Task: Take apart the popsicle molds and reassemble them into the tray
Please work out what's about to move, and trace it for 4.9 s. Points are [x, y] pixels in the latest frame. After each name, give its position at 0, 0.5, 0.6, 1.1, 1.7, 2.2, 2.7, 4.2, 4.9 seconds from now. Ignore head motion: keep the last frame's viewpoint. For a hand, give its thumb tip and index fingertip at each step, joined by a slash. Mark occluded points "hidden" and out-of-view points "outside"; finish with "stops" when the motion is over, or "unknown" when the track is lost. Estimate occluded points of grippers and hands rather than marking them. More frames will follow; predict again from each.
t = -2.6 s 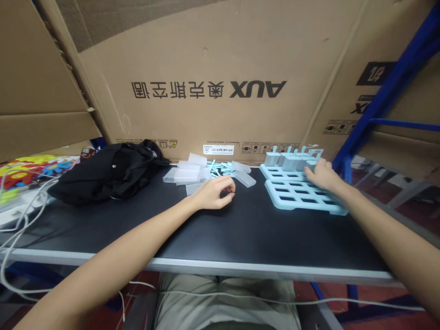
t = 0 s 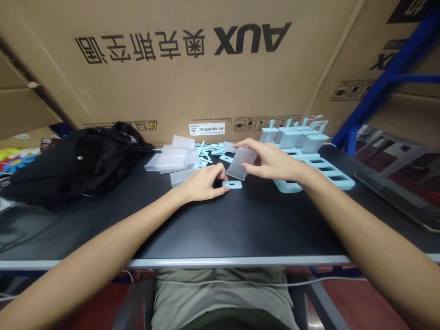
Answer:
translucent mold cup: [241, 163] [231, 173] [232, 173] [225, 146] [217, 173] [226, 176] [226, 178] [221, 168] [274, 139]
blue slotted mold lid: [232, 184] [232, 186] [232, 186] [204, 146] [222, 161] [227, 163] [225, 165] [221, 156] [273, 129]
blue popsicle stick: hidden hidden hidden hidden hidden [242, 132] [231, 154] [224, 147] [273, 123]
left hand: [228, 189]/[225, 181] [229, 190]/[220, 177] [228, 189]/[220, 177] [214, 155]/[200, 146] [222, 169]/[219, 159] [229, 178]/[222, 164] [230, 178]/[219, 165] [224, 173]/[212, 157] [229, 179]/[228, 174]
right hand: [245, 167]/[234, 149] [236, 177]/[218, 158] [236, 177]/[217, 159] [232, 166]/[227, 155] [209, 156]/[210, 153] [232, 144]/[234, 139] [228, 163]/[226, 156] [217, 167]/[222, 125] [269, 139]/[287, 114]

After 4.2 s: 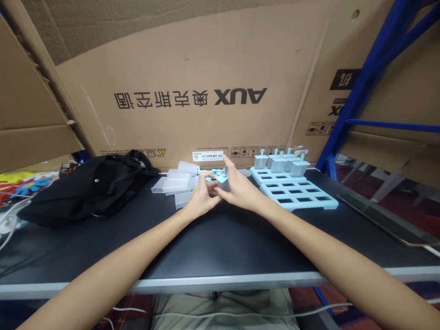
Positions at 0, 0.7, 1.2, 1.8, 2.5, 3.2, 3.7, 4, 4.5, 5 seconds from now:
translucent mold cup: [222, 188] [264, 165] stops
blue slotted mold lid: [221, 179] [263, 157] stops
blue popsicle stick: [223, 171] [262, 152] stops
translucent mold cup: [243, 172] [243, 172] [243, 172] [243, 172] [243, 172] [238, 174] [243, 180] [245, 179] [235, 195] [226, 198]
blue slotted mold lid: hidden hidden hidden hidden hidden [228, 184] [227, 195] [225, 204] [226, 207] [227, 208]
left hand: [224, 194]/[214, 180] [228, 199]/[228, 194] [228, 202]/[230, 198] [228, 203]/[229, 202] [227, 204]/[229, 204] [229, 196]/[229, 191] [231, 197]/[233, 195] [230, 210]/[232, 202] [224, 214]/[224, 197] [224, 213]/[222, 195]
right hand: [218, 188]/[222, 155] [260, 165]/[273, 145] [258, 161]/[271, 148] [260, 164]/[262, 150] [260, 166]/[260, 157] [244, 177]/[238, 164] [245, 185]/[242, 178] [244, 176]/[243, 173] [241, 193]/[234, 185] [232, 198]/[226, 192]

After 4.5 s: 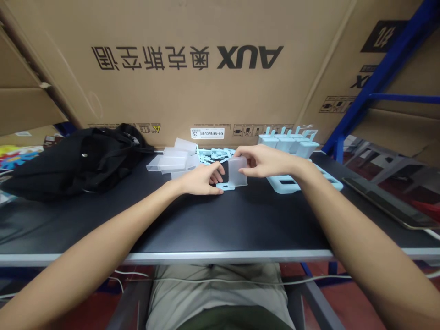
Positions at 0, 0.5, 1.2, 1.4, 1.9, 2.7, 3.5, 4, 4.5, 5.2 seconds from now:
translucent mold cup: [237, 171] [227, 175] [222, 141] [224, 151] [206, 151] [208, 151] [230, 176] [226, 172] [222, 166] [230, 172]
blue slotted mold lid: [225, 186] [226, 187] [202, 148] [207, 145] [203, 139] [200, 144] [231, 166] [226, 162] [222, 158] [229, 162]
blue popsicle stick: hidden hidden hidden hidden [228, 162] [219, 164] [235, 159] [248, 157] [238, 166] [241, 148]
left hand: [223, 193]/[224, 177] [223, 193]/[222, 175] [214, 156]/[203, 140] [212, 155]/[200, 137] [204, 145]/[196, 139] [205, 151]/[195, 143] [229, 176]/[231, 168] [226, 172]/[228, 164] [220, 168]/[224, 159] [228, 173]/[226, 160]
right hand: [243, 172]/[236, 164] [233, 177]/[226, 171] [241, 163]/[231, 154] [243, 166]/[230, 161] [231, 166]/[225, 160] [225, 168]/[225, 166] [243, 159]/[240, 161] [250, 149]/[253, 152] [240, 157]/[244, 158] [246, 151]/[244, 148]

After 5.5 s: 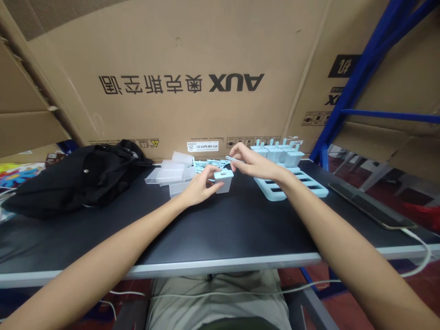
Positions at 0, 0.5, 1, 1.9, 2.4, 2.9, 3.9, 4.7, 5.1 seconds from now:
translucent mold cup: [223, 183] [223, 182] [223, 182] [272, 158] [276, 160] [279, 159] hidden [277, 160] [277, 160]
blue slotted mold lid: [223, 174] [223, 173] [223, 172] [273, 149] [278, 151] [282, 151] hidden [278, 153] [278, 153]
blue popsicle stick: [232, 159] [229, 164] [239, 162] [275, 143] [281, 145] [285, 143] hidden [277, 146] [277, 146]
left hand: [223, 184]/[220, 172] [222, 183]/[221, 171] [222, 183]/[221, 171] [216, 183]/[222, 174] [218, 188]/[223, 187] [218, 189]/[223, 188] [216, 188]/[219, 188] [218, 192]/[222, 188] [180, 193]/[179, 186]
right hand: [234, 163]/[232, 160] [235, 164]/[228, 169] [234, 168]/[235, 165] [272, 155]/[269, 148] [284, 156]/[282, 150] [287, 155]/[283, 149] [270, 148]/[268, 142] [231, 169]/[227, 166] [238, 171]/[233, 172]

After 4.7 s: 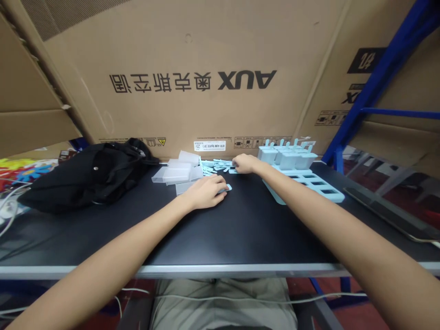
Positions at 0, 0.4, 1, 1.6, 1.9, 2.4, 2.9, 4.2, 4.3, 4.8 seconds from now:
translucent mold cup: [184, 188] [192, 189] [200, 181] [229, 172] [233, 167] [224, 180] [225, 182] [219, 182] stops
blue slotted mold lid: [227, 188] [223, 189] [223, 189] [223, 189] [223, 188] [225, 191] [225, 194] [220, 170] stops
blue popsicle stick: hidden hidden hidden hidden hidden hidden hidden [215, 159] [229, 143] [223, 163]
blue slotted mold lid: [233, 171] [240, 178] [254, 180] stops
left hand: [226, 194]/[229, 190] [187, 194]/[185, 186] [198, 195]/[192, 179] [234, 187]/[221, 170] [229, 195]/[221, 174] [224, 196]/[220, 179] [226, 195]/[222, 179] [222, 183]/[213, 171] stops
right hand: [238, 170]/[234, 167] [246, 173]/[241, 173] [240, 166]/[241, 168] [234, 176]/[231, 167] [233, 171]/[231, 160] [228, 182]/[216, 167] [228, 185]/[221, 175] [223, 168]/[222, 168] [225, 158]/[223, 157] [219, 172]/[217, 158]

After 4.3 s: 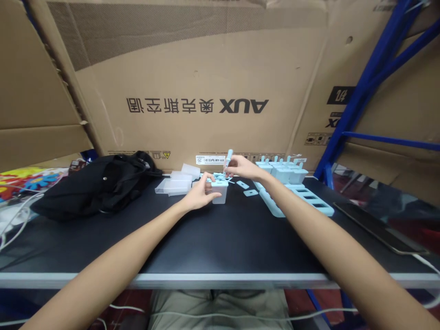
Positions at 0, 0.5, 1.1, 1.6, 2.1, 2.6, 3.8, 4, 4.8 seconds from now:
translucent mold cup: [219, 193] [221, 194] [271, 170] hidden hidden hidden [268, 177] stops
blue slotted mold lid: [219, 183] [221, 183] [271, 160] hidden hidden hidden [269, 170] stops
blue popsicle stick: [229, 159] [223, 176] [275, 151] [276, 159] [277, 159] hidden [267, 163] stops
blue slotted mold lid: [250, 192] [250, 192] [250, 192] [250, 192] [250, 192] [250, 192] [247, 193] [244, 194] [232, 199]
left hand: [222, 194]/[214, 184] [222, 194]/[214, 182] [222, 189]/[216, 182] [221, 195]/[223, 194] [221, 200]/[223, 199] [220, 202]/[222, 202] [217, 199]/[218, 198] [213, 195]/[212, 194] [219, 198]/[218, 193]
right hand: [225, 171]/[223, 170] [220, 184]/[218, 171] [265, 162]/[273, 157] [265, 169]/[274, 166] [263, 173]/[274, 164] [260, 167]/[272, 155] [248, 195]/[243, 193] [245, 196]/[240, 193] [234, 190]/[231, 191]

